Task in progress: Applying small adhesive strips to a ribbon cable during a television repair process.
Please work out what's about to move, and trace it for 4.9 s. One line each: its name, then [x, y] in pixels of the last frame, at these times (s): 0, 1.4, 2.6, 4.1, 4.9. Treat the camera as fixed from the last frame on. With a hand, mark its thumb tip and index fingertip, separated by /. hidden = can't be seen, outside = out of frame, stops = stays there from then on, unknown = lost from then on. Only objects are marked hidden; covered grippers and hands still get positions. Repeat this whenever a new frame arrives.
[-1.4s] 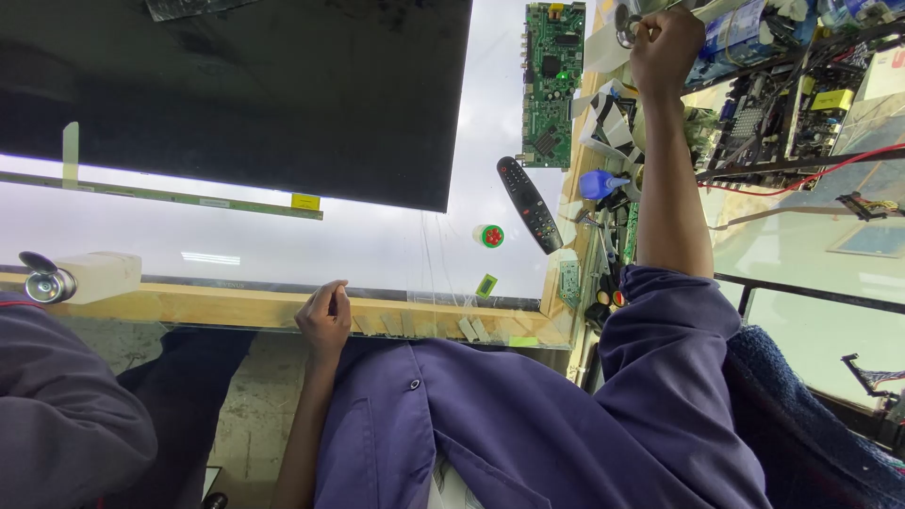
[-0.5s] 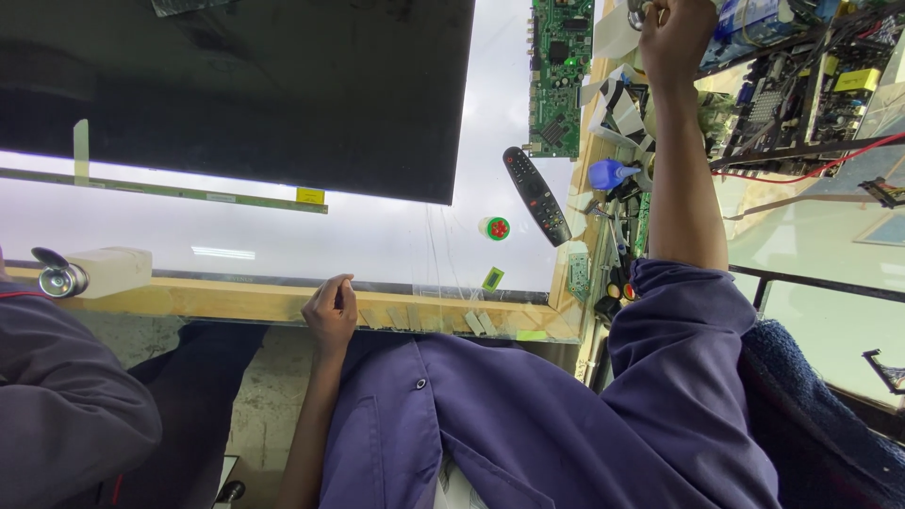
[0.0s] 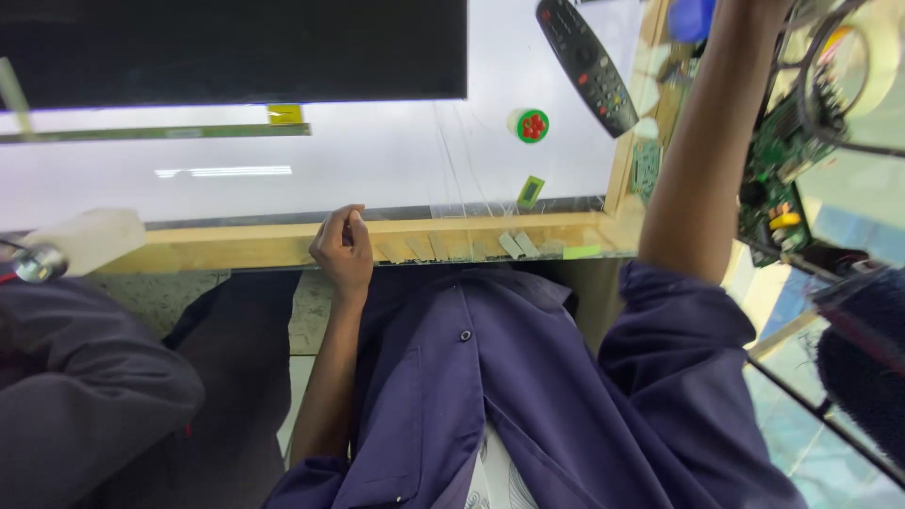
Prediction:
left hand: [353, 206]/[369, 206] [522, 188]/[530, 189] [524, 193]/[530, 198] stops

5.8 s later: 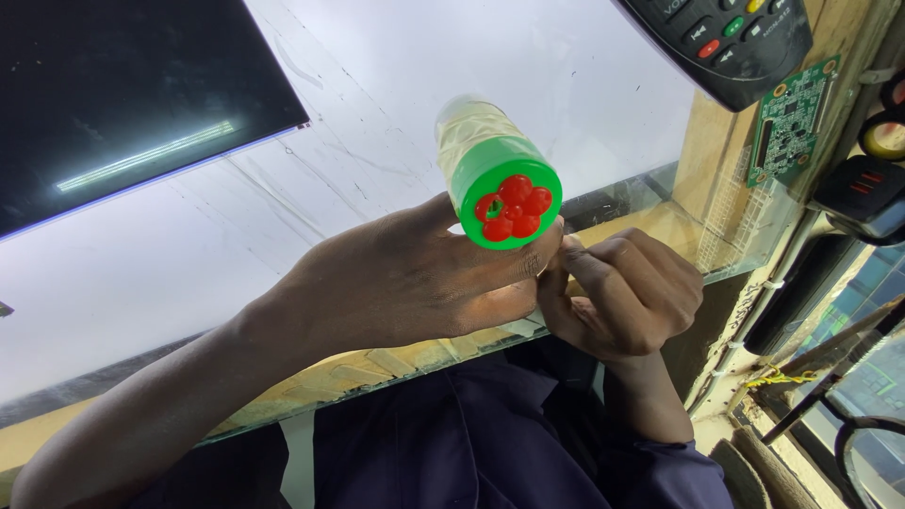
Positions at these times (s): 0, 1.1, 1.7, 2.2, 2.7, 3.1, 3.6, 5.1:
small white cotton wad: [568, 240] [577, 238] [565, 231] [565, 217] [568, 219] [602, 233] [622, 235] [569, 245]
left hand: [474, 246]/[549, 258] [482, 246]/[548, 235] [485, 244]/[539, 245] [480, 239]/[537, 238] [486, 241]/[539, 241] [491, 237]/[554, 246] [512, 250]/[567, 248] [499, 259]/[531, 252]
right hand: [567, 238]/[567, 260] [581, 233]/[589, 241] [564, 230]/[564, 245] [581, 219]/[572, 229] [584, 219]/[576, 232] [612, 232]/[617, 238] [632, 233]/[637, 236] [582, 237]/[587, 250]

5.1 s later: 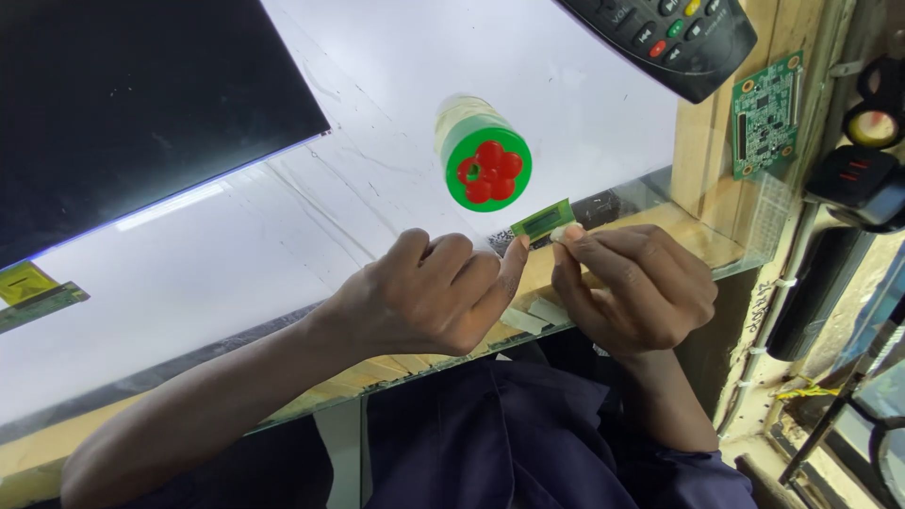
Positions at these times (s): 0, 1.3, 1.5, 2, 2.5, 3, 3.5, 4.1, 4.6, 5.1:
small white cotton wad: [560, 233] [534, 221] [574, 206] [591, 232] [578, 246] [525, 244] stops
left hand: [496, 245]/[525, 239] [487, 261]/[505, 248] [488, 261]/[508, 245] [488, 255]/[515, 243] [487, 239]/[507, 231] [494, 238]/[502, 232] [493, 238]/[499, 233] [499, 239]/[498, 235] [501, 233]/[503, 232] [500, 233]/[505, 231]
right hand: [572, 226]/[576, 236] [548, 211]/[541, 226] [590, 195]/[582, 206] [590, 221]/[607, 219] [581, 241]/[587, 249] [524, 239]/[533, 257] [528, 243]/[529, 258] [528, 245]/[530, 256] [536, 249]/[533, 259] [544, 257]/[529, 255]

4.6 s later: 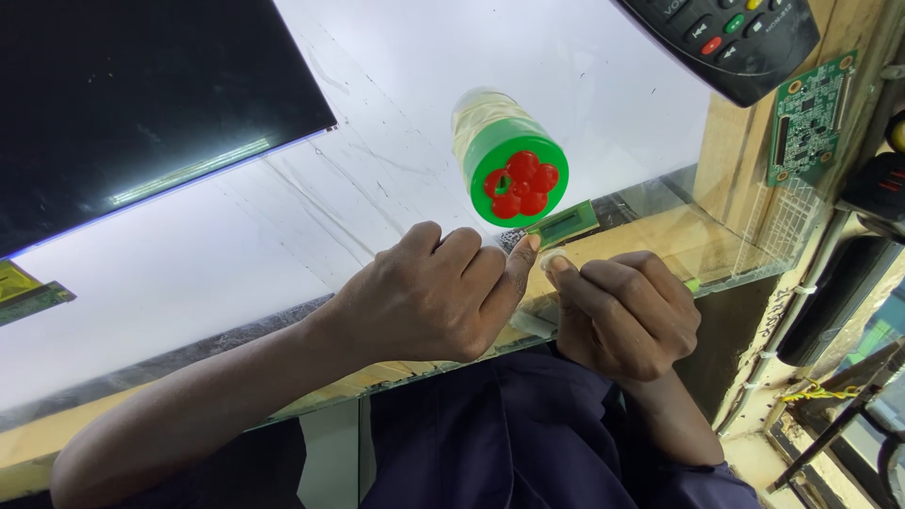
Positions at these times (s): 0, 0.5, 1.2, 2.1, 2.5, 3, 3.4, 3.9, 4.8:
small white cotton wad: [550, 260] [546, 256] [540, 259] [548, 251] [539, 251] stops
right hand: [558, 258]/[553, 268] [566, 267]/[549, 263] [562, 273]/[544, 265] [561, 254]/[556, 259] [548, 258]/[543, 260] [537, 256]/[545, 281] [539, 260]/[545, 278] [538, 255]/[544, 270] [544, 265]/[541, 267]

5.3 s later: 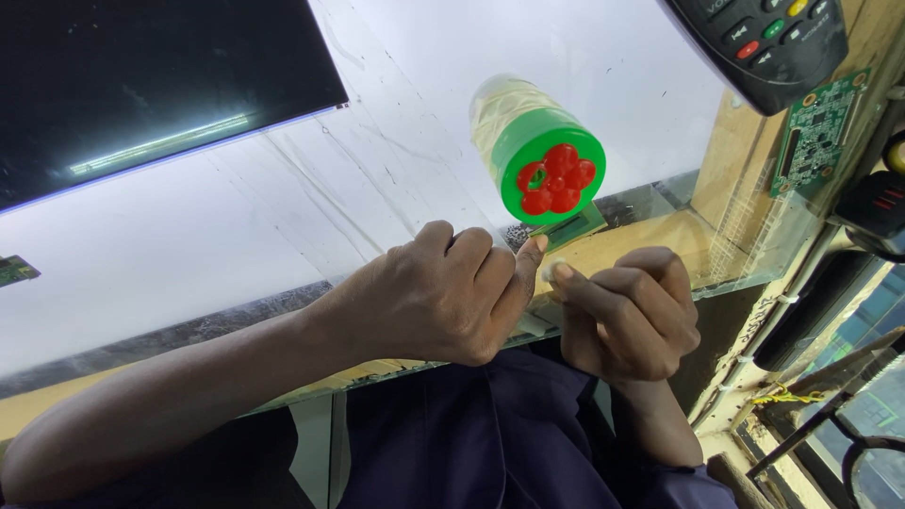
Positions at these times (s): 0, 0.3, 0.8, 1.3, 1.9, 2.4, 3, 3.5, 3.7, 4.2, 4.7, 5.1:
small white cotton wad: [552, 271] [552, 262] [570, 251] [572, 249] [567, 270] [557, 256] [553, 262] [557, 258] [565, 268] [565, 261] [579, 263] [569, 246]
left hand: [530, 244]/[524, 239] [530, 246]/[526, 239] [535, 246]/[555, 241] [529, 246]/[560, 238] [543, 243]/[519, 252] [538, 243]/[506, 258] [528, 246]/[511, 255] [537, 244]/[503, 260] [539, 242]/[499, 266] [533, 241]/[521, 249] [529, 239]/[529, 244] [517, 248]/[547, 243]
right hand: [558, 265]/[556, 273] [567, 264]/[560, 272] [588, 256]/[571, 256] [577, 257]/[570, 255] [576, 267]/[574, 290] [572, 270]/[556, 265] [570, 270]/[557, 272] [576, 268]/[564, 271] [571, 264]/[575, 287] [573, 257]/[574, 282] [586, 262]/[588, 274] [581, 249]/[581, 256]

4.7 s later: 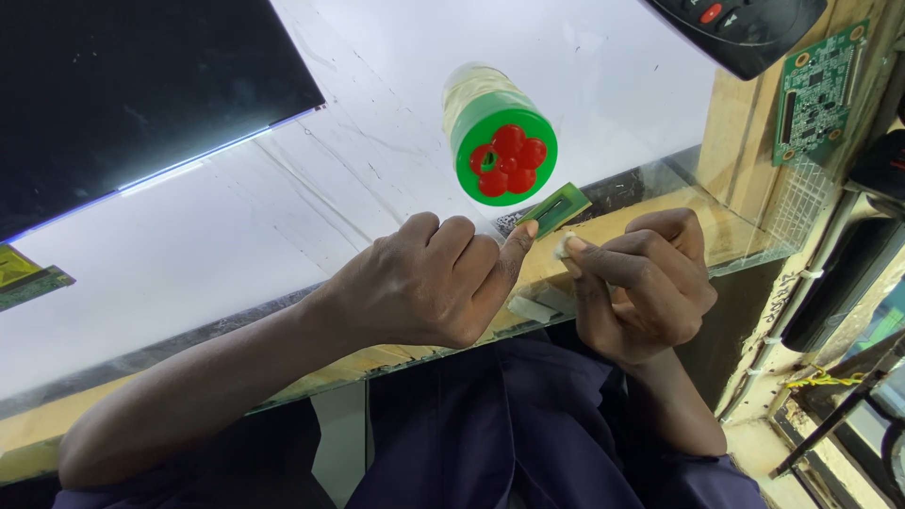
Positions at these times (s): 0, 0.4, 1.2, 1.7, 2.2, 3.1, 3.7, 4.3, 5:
small white cotton wad: [564, 246] [553, 230] [542, 240] [536, 232] [541, 242] [541, 244] [533, 237] [535, 236] [557, 236]
left hand: [513, 225]/[514, 230] [500, 234]/[531, 228] [516, 232]/[507, 234] [512, 231]/[508, 229] [511, 231]/[498, 239] [512, 230]/[494, 239] [508, 231]/[498, 235] stops
right hand: [570, 245]/[574, 256] [565, 232]/[566, 239] [551, 251]/[550, 252] [552, 250]/[542, 239] [552, 246]/[545, 245] [557, 243]/[547, 245] [559, 243]/[544, 247] [550, 241]/[544, 243] [570, 234]/[567, 244]

